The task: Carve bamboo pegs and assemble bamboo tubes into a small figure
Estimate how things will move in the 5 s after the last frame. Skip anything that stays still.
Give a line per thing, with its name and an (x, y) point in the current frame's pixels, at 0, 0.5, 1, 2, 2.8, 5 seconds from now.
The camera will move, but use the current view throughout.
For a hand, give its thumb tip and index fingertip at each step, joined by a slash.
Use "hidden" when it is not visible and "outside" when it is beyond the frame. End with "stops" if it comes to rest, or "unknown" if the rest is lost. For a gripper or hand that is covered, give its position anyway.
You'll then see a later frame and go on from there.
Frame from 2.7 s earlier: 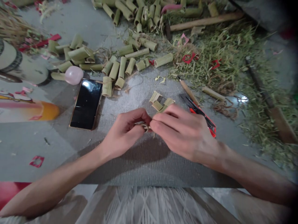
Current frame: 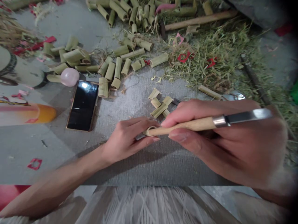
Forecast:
short hollow bamboo tube: (151, 131) (145, 131) (142, 140) (143, 137) (148, 136) (148, 137)
wooden-handled carving knife: (205, 124) (163, 127) (163, 135) (164, 135) hidden hidden
small bamboo peg: (155, 130) (153, 130) (147, 140) (148, 138) (156, 136) (153, 150)
left hand: (160, 139)/(161, 132) (153, 134)/(151, 134) (157, 151)/(151, 145) (155, 151)/(153, 138) (158, 144)/(155, 137) (157, 142)/(154, 147)
right hand: (173, 124)/(179, 141) (154, 133)/(177, 139) (146, 148)/(171, 150) (152, 138)/(175, 148) unknown

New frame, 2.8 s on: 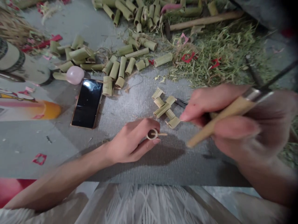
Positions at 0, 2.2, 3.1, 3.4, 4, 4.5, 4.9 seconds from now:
wooden-handled carving knife: hidden hidden (170, 128) (133, 86) (128, 83) (138, 87) (140, 88)
small bamboo peg: (160, 134) (156, 148) (152, 147) (134, 127) (134, 121) (141, 121) (142, 120)
left hand: (162, 142)/(159, 135) (160, 140)/(157, 145) (157, 136)/(152, 139) (131, 106)/(132, 120) (128, 100)/(128, 116) (135, 102)/(134, 116) (139, 104)/(135, 117)

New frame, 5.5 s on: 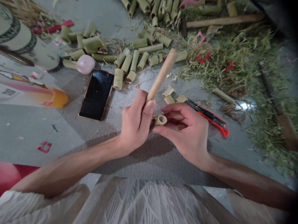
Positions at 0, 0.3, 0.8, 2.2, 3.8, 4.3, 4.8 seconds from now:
short hollow bamboo tube: (161, 121) (162, 127) (161, 134) (162, 136) stops
wooden-handled carving knife: (158, 82) (164, 86) (166, 91) (165, 101) hidden hidden (160, 105)
small bamboo peg: (155, 118) (155, 124) (156, 129) (157, 131) hidden hidden (156, 132)
left hand: (154, 101)/(149, 112) (157, 106)/(151, 114) (156, 116)/(153, 118) (158, 122)/(153, 120) unknown
right hand: (149, 130)/(162, 116) (148, 135)/(158, 133) (147, 143)/(161, 141) (151, 141)/(166, 146) (155, 139)/(156, 139) stops

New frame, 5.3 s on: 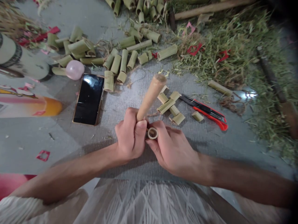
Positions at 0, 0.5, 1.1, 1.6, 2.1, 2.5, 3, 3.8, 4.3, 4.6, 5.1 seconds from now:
short hollow bamboo tube: hidden hidden hidden hidden (146, 126) (149, 126) (158, 142) (157, 129) (159, 130) (159, 132) (161, 136)
short hollow bamboo tube: (152, 133) (152, 134) (152, 133) (154, 130) (159, 127) (163, 127) (179, 146) (172, 127) (172, 130) (172, 133) (173, 136)
wooden-handled carving knife: (149, 101) (149, 103) (154, 106) (150, 105) (145, 105) (95, 64) (151, 104) stops
small bamboo peg: (149, 131) (150, 132) (151, 132) (151, 128) (154, 126) (156, 125) (169, 143) (164, 128) (165, 130) (165, 133) (165, 135)
right hand: (148, 136)/(150, 138) (148, 136)/(150, 138) (146, 137)/(149, 138) (149, 132)/(151, 134) (155, 132)/(151, 131) (149, 134)/(154, 130) (164, 153)/(162, 139) (166, 135)/(162, 121) (165, 136)/(162, 122) (166, 141)/(163, 129) (163, 135)/(163, 131)

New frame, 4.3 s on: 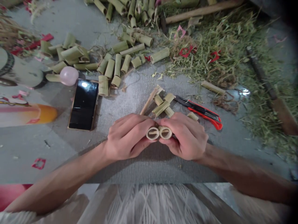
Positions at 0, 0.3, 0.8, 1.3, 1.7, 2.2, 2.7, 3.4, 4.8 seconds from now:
short hollow bamboo tube: (153, 133) (152, 136) (154, 139) (156, 140) (153, 138) (92, 91) (103, 91) (109, 105) (119, 111)
short hollow bamboo tube: (165, 133) (165, 136) (167, 139) (169, 139) (164, 137) (107, 92) (115, 90) (121, 103) (130, 108)
small bamboo peg: (158, 133) (158, 136) (159, 138) (158, 138) (158, 137) hidden hidden (114, 101) (124, 109)
left hand: (162, 136)/(159, 128) (161, 143)/(158, 130) (161, 144)/(160, 135) (161, 140)/(161, 132) (161, 145)/(159, 133) (104, 84)/(113, 101) (116, 87)/(119, 92) (138, 108)/(129, 104) (144, 111)/(136, 108)
right hand: (158, 140)/(156, 125) (159, 144)/(157, 132) (157, 138)/(157, 134) (157, 137)/(158, 131) (154, 137)/(155, 131) (184, 105)/(180, 102) (150, 114)/(151, 116) (148, 110)/(149, 111) (147, 106)/(151, 111)

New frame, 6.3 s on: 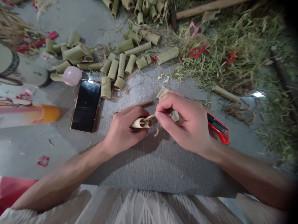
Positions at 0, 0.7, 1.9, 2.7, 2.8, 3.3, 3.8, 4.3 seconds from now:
short hollow bamboo tube: (139, 124) (139, 128) (140, 127) (143, 109) (144, 108) (144, 109) (140, 107) (140, 107)
short hollow bamboo tube: (149, 123) (148, 132) (144, 134) (148, 118) (148, 118) (149, 119) (145, 118) (144, 118)
thin bamboo sliver: (150, 117) (147, 125) hidden hidden hidden hidden (156, 106) (157, 106)
left hand: (142, 127)/(147, 123) (141, 132)/(145, 129) (142, 137)/(145, 115) (142, 114)/(132, 109) (142, 114)/(135, 108) (146, 117)/(145, 116) (142, 111)/(141, 115) (143, 111)/(141, 115)
right hand: (158, 112)/(162, 121) (151, 122)/(151, 128) (147, 133)/(145, 132) (157, 114)/(153, 111) (157, 114)/(153, 110) (154, 114)/(151, 111) (162, 106)/(161, 113) (167, 108)/(162, 115)

